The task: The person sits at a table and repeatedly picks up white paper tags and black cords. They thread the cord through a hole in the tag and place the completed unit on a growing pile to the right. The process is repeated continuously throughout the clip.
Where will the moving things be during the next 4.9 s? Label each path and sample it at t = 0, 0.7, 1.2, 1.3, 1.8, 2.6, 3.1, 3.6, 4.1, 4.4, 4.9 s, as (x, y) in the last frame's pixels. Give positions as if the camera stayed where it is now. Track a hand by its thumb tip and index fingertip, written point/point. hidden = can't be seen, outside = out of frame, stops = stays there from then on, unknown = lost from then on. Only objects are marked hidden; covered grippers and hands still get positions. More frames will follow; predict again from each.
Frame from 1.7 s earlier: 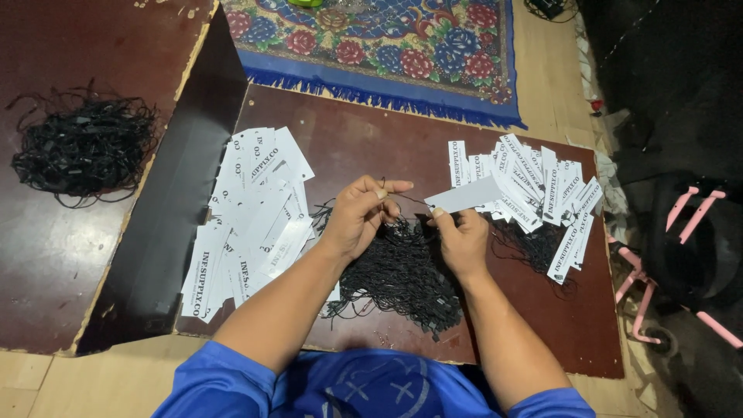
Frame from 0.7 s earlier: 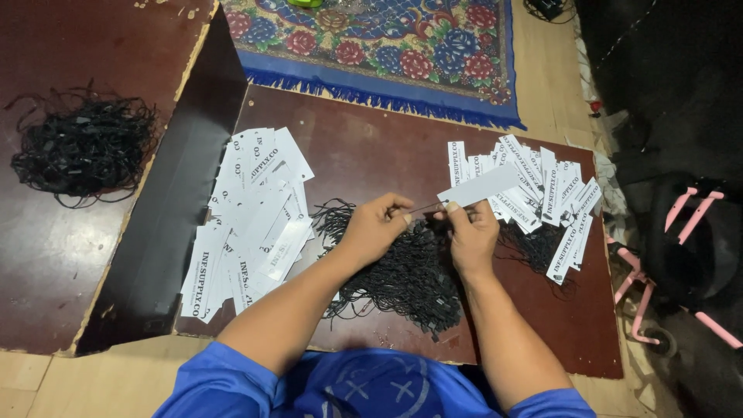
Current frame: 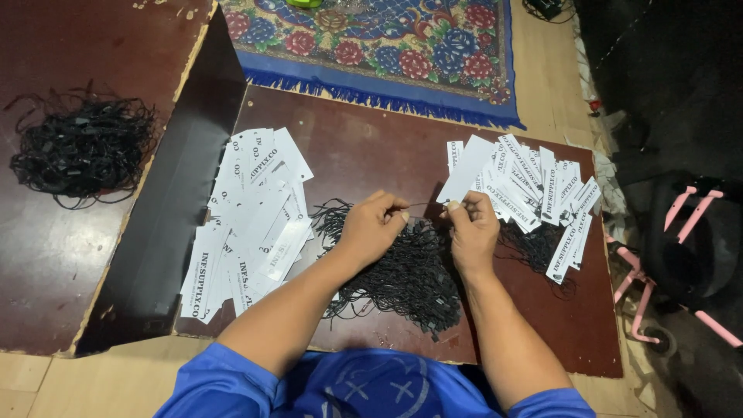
white printed paper tag: (466, 170) (417, 191) (414, 194) (417, 196) (452, 179) (527, 159) (505, 171) (510, 167) (503, 175) stops
thin black cord: (425, 204) hidden hidden hidden (432, 227) (492, 213) (487, 212) (486, 213) hidden hidden hidden
left hand: (405, 217)/(406, 211) (413, 222)/(405, 211) (413, 212)/(406, 233) (417, 214)/(406, 234) (414, 235)/(413, 237) (402, 212)/(411, 196) (403, 212)/(411, 198) (393, 203)/(402, 189) (375, 189)/(380, 179) (381, 193)/(386, 184) (385, 196)/(391, 189)
right hand: (454, 205)/(457, 199) (422, 222)/(425, 212) (421, 219)/(423, 208) (422, 221)/(423, 213) (447, 207)/(451, 211) (528, 191)/(535, 187) (526, 195)/(525, 188) (521, 193)/(524, 187) (433, 215)/(433, 213) stops

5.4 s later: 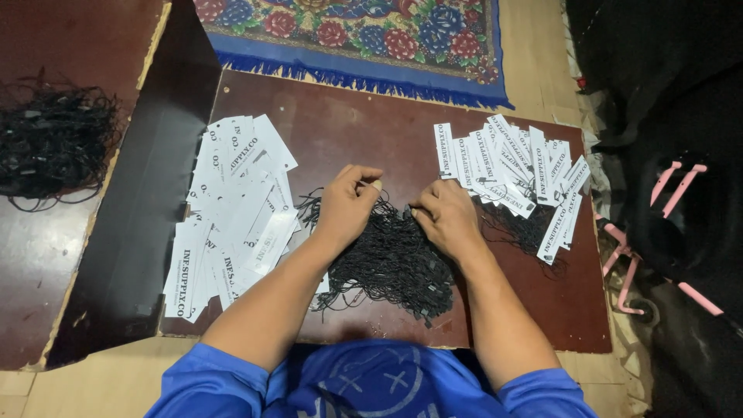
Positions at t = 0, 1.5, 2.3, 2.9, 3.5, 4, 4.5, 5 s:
thin black cord: (412, 208) (421, 204) (422, 202) (406, 212) (409, 211) (417, 203) (420, 189) (410, 181)
left hand: (374, 185)/(380, 176) (403, 222)/(407, 219) (401, 213)/(400, 213) (402, 213)/(404, 212) (403, 211)/(406, 209) (402, 209)/(401, 209) (388, 195)/(387, 197) (376, 181)/(373, 185)
right hand: (416, 213)/(420, 208) (438, 198)/(432, 192) (444, 192)/(436, 186) (403, 219)/(404, 210) (410, 215)/(409, 198) (431, 192)/(425, 197) (454, 184)/(447, 191) (450, 185)/(443, 191)

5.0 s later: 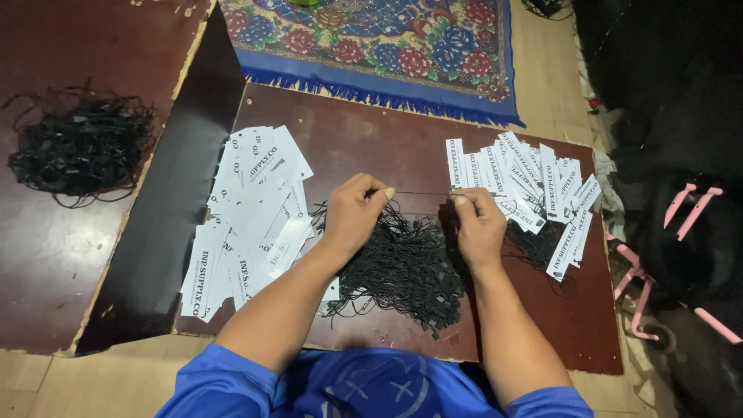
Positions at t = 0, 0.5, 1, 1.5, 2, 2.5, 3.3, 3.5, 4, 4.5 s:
left hand: (388, 192)/(385, 195) (411, 214)/(399, 221) (413, 217)/(399, 225) (321, 161)/(308, 154) (266, 182)/(246, 178) (260, 180)/(242, 168) (256, 182)/(240, 179) (256, 183)/(242, 181) (255, 180)/(239, 173) (253, 172)/(237, 160)
right hand: (460, 198)/(454, 204) (412, 227)/(415, 212) (413, 222)/(411, 227) (433, 203)/(431, 203) (431, 211)/(429, 214) (428, 214)/(428, 216) stops

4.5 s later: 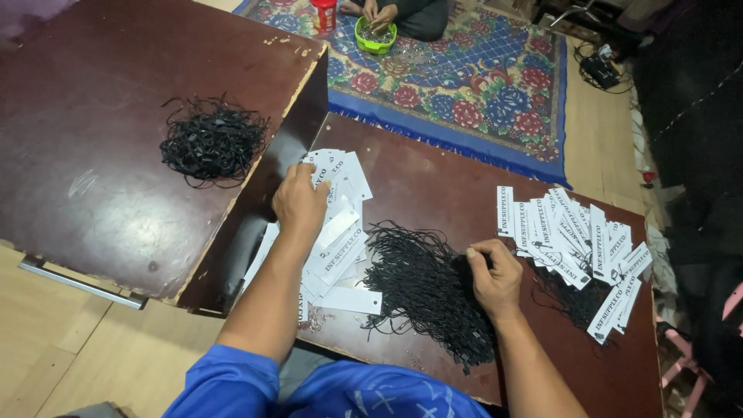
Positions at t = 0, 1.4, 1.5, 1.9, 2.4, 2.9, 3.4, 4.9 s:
white printed paper tag: hidden (352, 158) (365, 159) (386, 162) (377, 180) (409, 175) (458, 218) (447, 255)
left hand: (323, 184)/(312, 171) (346, 181)/(332, 169) (356, 182)/(350, 171) (380, 195)/(376, 191) (380, 205)/(371, 209) (401, 200)/(397, 182) (446, 230)/(463, 211) (459, 247)/(466, 231)
right hand: (471, 248)/(470, 250) (472, 245)/(471, 247) (473, 244)/(472, 246) (468, 244)/(467, 247) (474, 245)/(473, 247) (474, 239)/(470, 243) stops

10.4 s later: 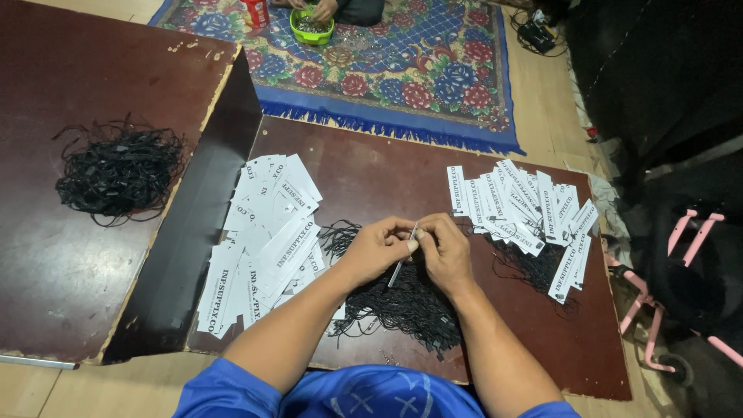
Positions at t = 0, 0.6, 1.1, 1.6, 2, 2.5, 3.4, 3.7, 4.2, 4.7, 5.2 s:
white printed paper tag: (404, 254) (404, 258) (398, 264) (401, 266) (399, 267) (406, 270) (410, 267) (407, 268) (404, 267) (395, 264) (384, 252)
left hand: (415, 248)/(416, 228) (405, 232)/(415, 228) (403, 235)/(405, 238) (405, 235)/(407, 237) (404, 235)/(404, 237) (400, 235)/(402, 243) (403, 236)/(404, 239) (402, 234)/(404, 239) (401, 234)/(403, 240) (402, 232)/(401, 235) (399, 231)/(396, 233)
right hand: (419, 228)/(419, 235) (418, 229)/(417, 235) (411, 237)/(413, 241) (413, 236)/(414, 240) (411, 236)/(412, 240) (411, 239)/(410, 242) (409, 238)/(410, 243) (411, 237)/(410, 244) (408, 240)/(408, 242) (405, 244)/(405, 225) (399, 250)/(399, 227)

